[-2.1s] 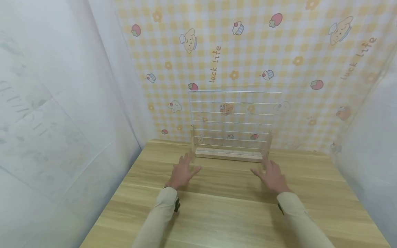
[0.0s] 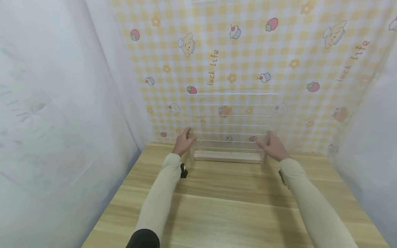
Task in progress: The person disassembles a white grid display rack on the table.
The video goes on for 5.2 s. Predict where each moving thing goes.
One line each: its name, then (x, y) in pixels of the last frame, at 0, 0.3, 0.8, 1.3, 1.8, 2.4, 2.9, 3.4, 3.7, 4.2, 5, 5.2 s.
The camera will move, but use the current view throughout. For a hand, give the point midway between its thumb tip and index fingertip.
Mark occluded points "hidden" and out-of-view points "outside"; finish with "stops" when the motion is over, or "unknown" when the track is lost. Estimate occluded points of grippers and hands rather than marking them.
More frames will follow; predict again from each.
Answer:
white wire grid panel: (231, 127) (228, 129) (223, 132) (220, 137) (219, 139) (218, 140) (218, 141) (216, 133) (216, 129) (216, 123) (218, 114) (218, 110)
wooden rack base: (228, 157) (226, 159) (222, 163) (222, 167) stops
left hand: (190, 132) (187, 136) (186, 146) (186, 157) (187, 164) stops
right hand: (260, 141) (259, 137) (256, 135) (248, 135) (224, 138) (220, 137) (219, 138) (219, 132) (219, 128) (220, 123) (222, 114) (221, 112)

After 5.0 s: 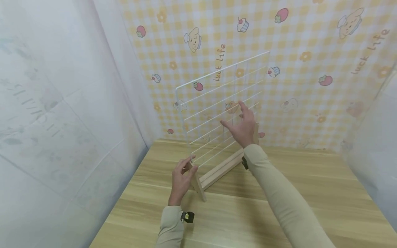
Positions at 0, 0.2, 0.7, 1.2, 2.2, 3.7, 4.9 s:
white wire grid panel: (225, 110) (225, 107) (226, 102) (229, 97) (248, 108) (258, 136) (270, 158)
wooden rack base: (227, 167) (227, 167) (227, 167) (227, 167) (227, 167) (223, 170) (219, 170)
left hand: (194, 163) (194, 163) (194, 163) (194, 163) (194, 163) (196, 173) (197, 180)
right hand: (229, 110) (228, 108) (229, 104) (233, 99) (254, 107) (265, 131) (269, 152)

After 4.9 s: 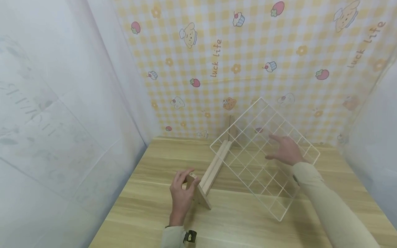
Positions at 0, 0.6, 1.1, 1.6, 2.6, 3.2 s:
white wire grid panel: (267, 154) (271, 166) (271, 173) (271, 178) stops
left hand: (195, 176) (195, 179) (197, 180) (200, 182) (209, 183) (210, 177)
right hand: (267, 147) (266, 159) (267, 165) (267, 172) (267, 176) (265, 172)

